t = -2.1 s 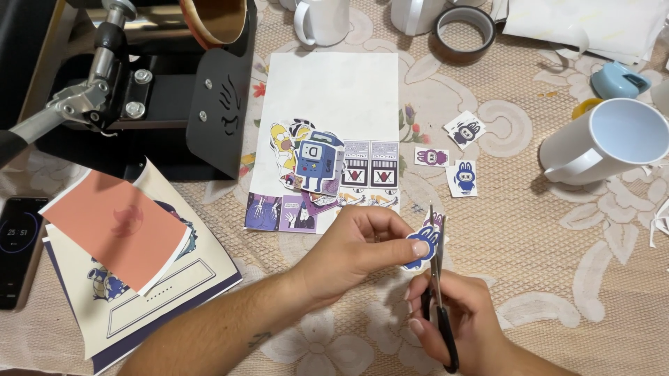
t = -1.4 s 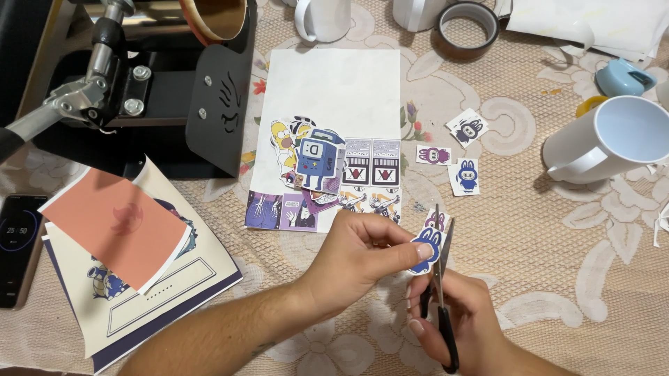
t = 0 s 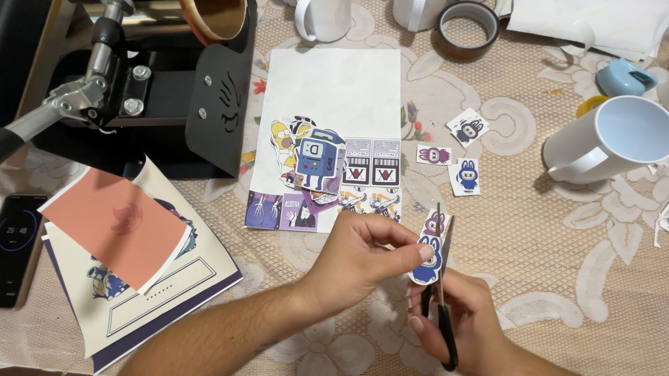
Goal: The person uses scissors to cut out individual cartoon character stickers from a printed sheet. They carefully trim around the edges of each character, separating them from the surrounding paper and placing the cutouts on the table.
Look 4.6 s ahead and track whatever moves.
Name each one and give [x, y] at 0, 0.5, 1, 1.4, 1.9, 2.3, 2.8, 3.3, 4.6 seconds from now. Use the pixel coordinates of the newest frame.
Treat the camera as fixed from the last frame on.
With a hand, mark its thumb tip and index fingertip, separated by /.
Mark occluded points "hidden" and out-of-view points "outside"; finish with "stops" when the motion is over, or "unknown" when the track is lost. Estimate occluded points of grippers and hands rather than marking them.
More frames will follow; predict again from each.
black-handled scissors: [439, 284] [439, 282] [438, 282] [438, 282] [437, 281] [436, 281] [434, 281] [576, 292] [585, 200]
blue bunny character sticker: [426, 260] [427, 259] [424, 258] [424, 259] [419, 254] [417, 250] [415, 243] [422, 235] [404, 129]
left hand: [431, 251]/[427, 251] [430, 250]/[426, 251] [431, 251]/[425, 251] [429, 251]/[425, 251] [425, 244]/[419, 246] [423, 242]/[419, 244] [420, 236]/[415, 237] [422, 237]/[419, 229] [406, 129]/[401, 122]
right hand: [408, 316]/[416, 303] [410, 311]/[417, 303] [409, 314]/[416, 302] [410, 309]/[418, 304] [407, 311]/[416, 302] [407, 311]/[414, 301] [406, 310]/[413, 303] [519, 306]/[523, 268] [533, 220]/[556, 199]

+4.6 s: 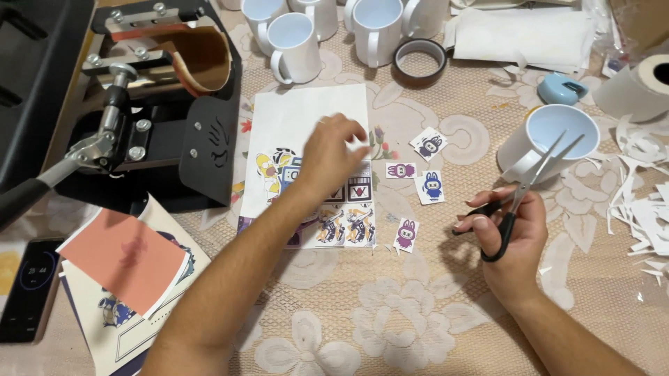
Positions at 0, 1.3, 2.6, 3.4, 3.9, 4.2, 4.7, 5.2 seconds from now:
black-handled scissors: [520, 193] [476, 216] [450, 262] [450, 261] [449, 261] [450, 262] [450, 262] [443, 266]
blue bunny character sticker: [356, 147] [333, 148] stops
purple bunny character sticker: [400, 170] [430, 227] [427, 228] [425, 224] [426, 225] [427, 230] [427, 228] [425, 221]
left hand: [370, 148]/[365, 142] [437, 234]/[434, 234] [433, 230]/[420, 240] [430, 223]/[424, 230] [432, 228]/[426, 232] [436, 233]/[425, 244] [433, 230]/[423, 237] [429, 223]/[418, 227]
right hand: [479, 215]/[499, 195] [440, 242]/[461, 223] [413, 298]/[424, 277] [415, 296]/[426, 284] [416, 295]/[426, 283] [417, 295]/[425, 281] [417, 294]/[425, 283] [413, 298]/[420, 284]

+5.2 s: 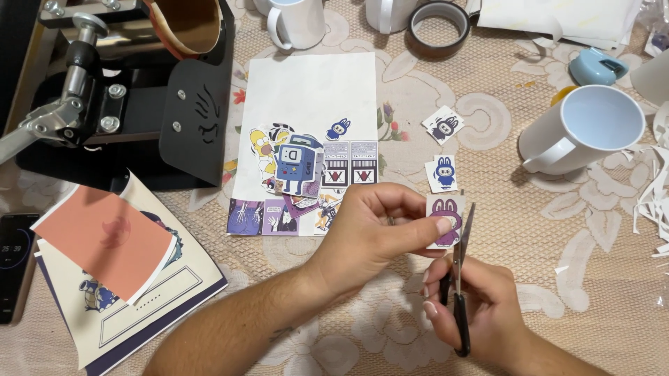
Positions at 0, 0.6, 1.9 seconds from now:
purple bunny character sticker: [445, 221] [445, 223] [452, 235]
left hand: [451, 224]/[436, 228] [449, 226]/[442, 225] [461, 239]/[440, 266]

